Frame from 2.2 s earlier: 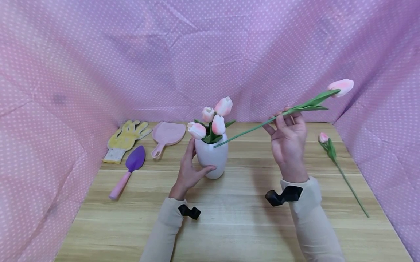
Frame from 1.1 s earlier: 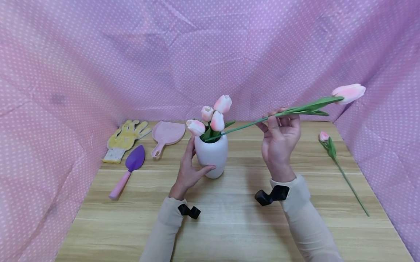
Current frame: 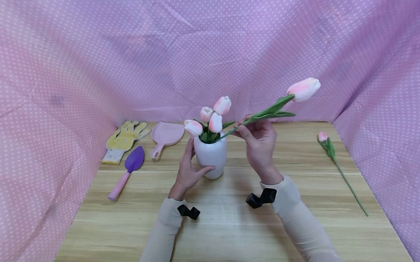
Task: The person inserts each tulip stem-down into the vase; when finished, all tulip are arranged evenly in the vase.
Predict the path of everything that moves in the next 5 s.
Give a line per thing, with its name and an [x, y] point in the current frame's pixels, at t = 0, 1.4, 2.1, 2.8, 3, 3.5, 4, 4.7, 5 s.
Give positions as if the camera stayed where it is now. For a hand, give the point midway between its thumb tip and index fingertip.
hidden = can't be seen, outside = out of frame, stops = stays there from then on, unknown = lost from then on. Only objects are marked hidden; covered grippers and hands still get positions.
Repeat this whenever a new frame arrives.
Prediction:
pink tulip with green stem: [268, 112] [250, 112] [239, 115] [231, 115] [231, 115] [229, 116] [223, 119] stops
right hand: [241, 122] [230, 125] [224, 128] [218, 136] [220, 135] [228, 128] [223, 133] [254, 133] [277, 134]

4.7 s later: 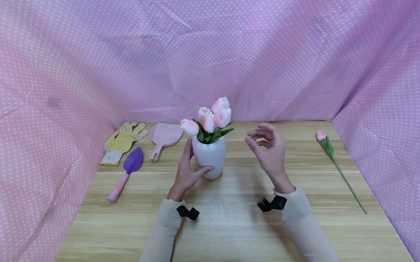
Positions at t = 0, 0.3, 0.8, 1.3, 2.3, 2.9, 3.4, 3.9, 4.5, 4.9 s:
pink tulip with green stem: [335, 164] [335, 164] [335, 164] [335, 164] [335, 164] [330, 160] [329, 160] [326, 161] [320, 164] [315, 164]
right hand: [251, 133] [275, 133] [315, 138] [343, 148] [337, 159] stops

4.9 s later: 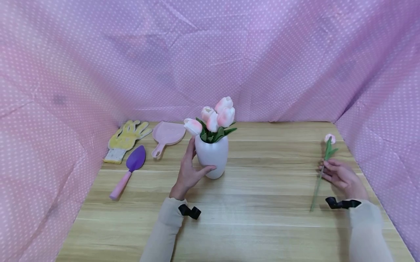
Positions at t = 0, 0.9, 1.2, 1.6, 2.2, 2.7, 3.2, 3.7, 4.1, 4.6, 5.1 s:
pink tulip with green stem: [324, 163] [317, 160] [316, 157] [317, 153] [322, 149] [321, 143] [313, 136] [297, 131] [295, 129] [296, 129] [304, 132]
right hand: [327, 164] [320, 161] [320, 158] [320, 153] [324, 149] [324, 142] [315, 135] [297, 129] [291, 127] [288, 127] [286, 130]

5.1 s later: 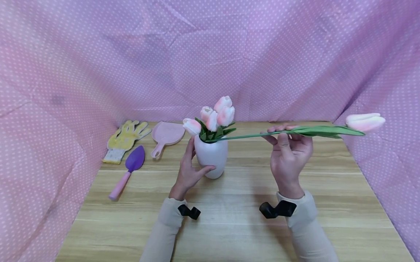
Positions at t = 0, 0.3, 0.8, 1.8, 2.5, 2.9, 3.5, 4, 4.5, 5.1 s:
pink tulip with green stem: [304, 132] [301, 128] [285, 121] [260, 127] [250, 125] [250, 125] [251, 121] [244, 123] [236, 124] [224, 122]
right hand: [285, 130] [276, 129] [256, 127] [231, 134] [230, 133] [244, 124] [239, 123] [232, 129] [224, 130] [217, 132]

